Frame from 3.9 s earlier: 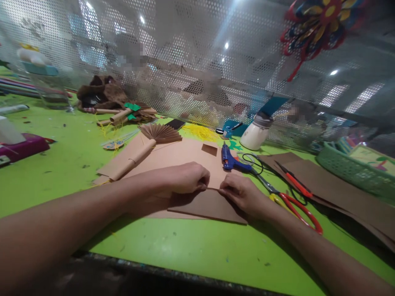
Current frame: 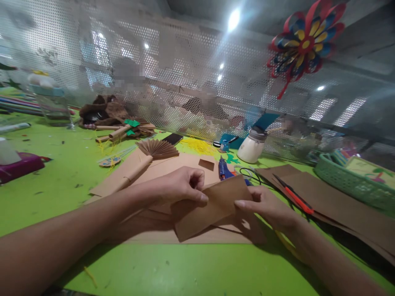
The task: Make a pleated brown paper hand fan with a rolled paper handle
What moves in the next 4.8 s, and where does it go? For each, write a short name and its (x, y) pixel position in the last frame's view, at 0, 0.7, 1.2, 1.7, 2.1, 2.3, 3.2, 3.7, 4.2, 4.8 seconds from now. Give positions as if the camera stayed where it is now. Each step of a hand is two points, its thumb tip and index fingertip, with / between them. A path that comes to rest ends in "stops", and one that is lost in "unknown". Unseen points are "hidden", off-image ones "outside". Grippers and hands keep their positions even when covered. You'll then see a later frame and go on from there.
brown paper rectangle: (211, 207) (219, 220) (216, 228) (218, 223) (219, 211) (218, 209) (215, 204) (217, 193) (215, 200) (207, 221)
left hand: (210, 205)/(198, 192) (214, 219)/(212, 207) (223, 213)/(213, 216) (210, 211)/(197, 215) (203, 203)/(188, 210) (198, 200)/(192, 210) (181, 194)/(198, 195) (183, 186)/(198, 182) (195, 171)/(197, 171) (206, 200)/(206, 204)
right hand: (236, 203)/(236, 207) (234, 205)/(238, 204) (231, 208)/(232, 205) (234, 199)/(241, 201) (239, 190)/(242, 193) (242, 190)/(242, 191) (244, 194)/(238, 183) (250, 182)/(245, 174) (242, 195)/(237, 201) (225, 202)/(228, 214)

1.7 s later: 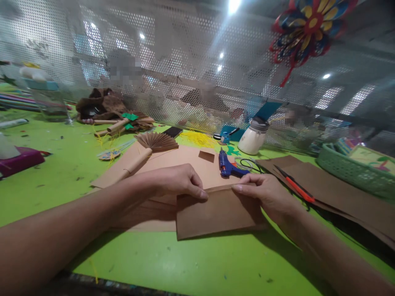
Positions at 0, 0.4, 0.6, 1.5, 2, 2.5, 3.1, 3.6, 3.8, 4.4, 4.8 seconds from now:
brown paper rectangle: (217, 211) (219, 201) (218, 198) (215, 194) (216, 183) (214, 189) (207, 210) (212, 210) stops
left hand: (209, 201)/(197, 205) (202, 193)/(188, 200) (197, 190)/(192, 200) (181, 185)/(198, 186) (183, 177)/(198, 173) (194, 162)/(196, 163) (206, 190)/(206, 194) (207, 192)/(209, 195) (206, 191)/(207, 195) (201, 190)/(199, 198) unknown
right hand: (233, 188)/(241, 190) (239, 180)/(241, 183) (241, 179)/(242, 181) (244, 184)/(238, 174) (250, 172)/(245, 164) (241, 184)/(236, 191) (224, 192)/(227, 203) (219, 194)/(217, 198) (218, 194)/(216, 199) (225, 195)/(223, 203) (227, 200)/(225, 208)

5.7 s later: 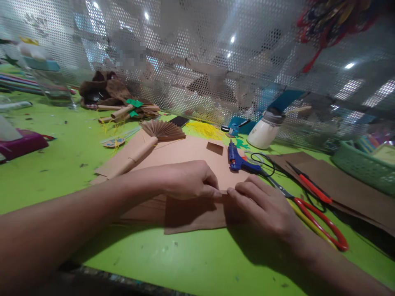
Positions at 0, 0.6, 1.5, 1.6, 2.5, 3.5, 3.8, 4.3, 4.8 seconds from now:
brown paper rectangle: (207, 212) (206, 217) (212, 218) (215, 221) (228, 225) (227, 218) (228, 224) (220, 228) (217, 231)
left hand: (218, 194)/(216, 201) (224, 197)/(218, 202) (225, 198)/(220, 204) (227, 199)/(222, 203) (232, 206)/(230, 212) (233, 201)/(221, 203) (233, 204)/(224, 207) (240, 199)/(233, 205) (242, 199)/(225, 212)
right hand: (235, 205)/(225, 196) (237, 203)/(229, 199) (242, 191)/(241, 188) (244, 191)/(244, 187) (262, 192)/(256, 184) (272, 182)/(257, 178) (257, 189)/(255, 189) (246, 186)/(250, 193) (242, 190)/(247, 197)

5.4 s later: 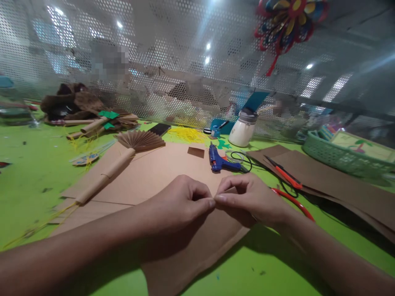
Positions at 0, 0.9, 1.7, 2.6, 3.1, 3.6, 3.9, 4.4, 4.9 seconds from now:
brown paper rectangle: (197, 242) (199, 227) (212, 206) (226, 214) (232, 218) (232, 220) (229, 215) (229, 209) (223, 214)
left hand: (217, 203)/(205, 219) (209, 202)/(201, 210) (202, 187)/(210, 189) (201, 188)/(214, 192) (192, 197)/(214, 202) (186, 203)/(209, 212) (204, 192)/(201, 206) (204, 190)/(206, 183) (201, 197)/(190, 203)
right hand: (214, 202)/(220, 202) (233, 168)/(231, 173) (226, 190)/(227, 201) (241, 190)/(258, 206) (246, 193)/(258, 205) (246, 196)/(259, 207) (245, 195)/(258, 207) (244, 192)/(254, 203) (231, 197)/(242, 208)

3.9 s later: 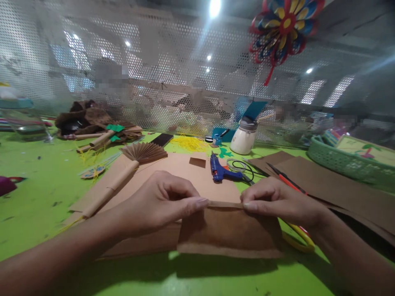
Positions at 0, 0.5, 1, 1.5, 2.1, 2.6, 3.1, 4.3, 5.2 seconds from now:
brown paper rectangle: (230, 230) (230, 223) (225, 228) (221, 233) (224, 237) (224, 224) (213, 235) (207, 220) (211, 205)
left hand: (204, 207)/(202, 221) (205, 205)/(206, 197) (203, 210)/(192, 217) (203, 215)/(196, 224) (213, 217)/(202, 225) (205, 204)/(193, 210) (202, 214)/(203, 218) (189, 202)/(188, 202) (195, 212)/(189, 222)
right hand: (245, 209)/(260, 221) (245, 205)/(256, 217) (233, 210)/(245, 221) (220, 217)/(220, 222) (217, 214)/(223, 221) (233, 203)/(238, 209) (223, 214)/(227, 221) (228, 206)/(230, 210) (229, 215)/(230, 221)

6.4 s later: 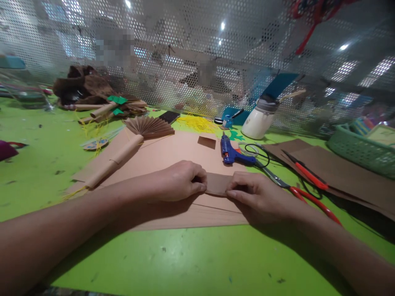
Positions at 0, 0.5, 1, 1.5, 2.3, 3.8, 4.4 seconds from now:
left hand: (204, 187)/(203, 192) (207, 188)/(204, 191) (204, 188)/(204, 191) (213, 191)/(219, 194) (210, 194)/(214, 202) (211, 193)/(212, 202) (212, 196)/(212, 205)
right hand: (228, 193)/(230, 200) (224, 194)/(226, 200) (227, 191)/(232, 200) (228, 195)/(224, 198) (238, 192)/(244, 199) (247, 195)/(252, 194) (228, 202)/(219, 198)

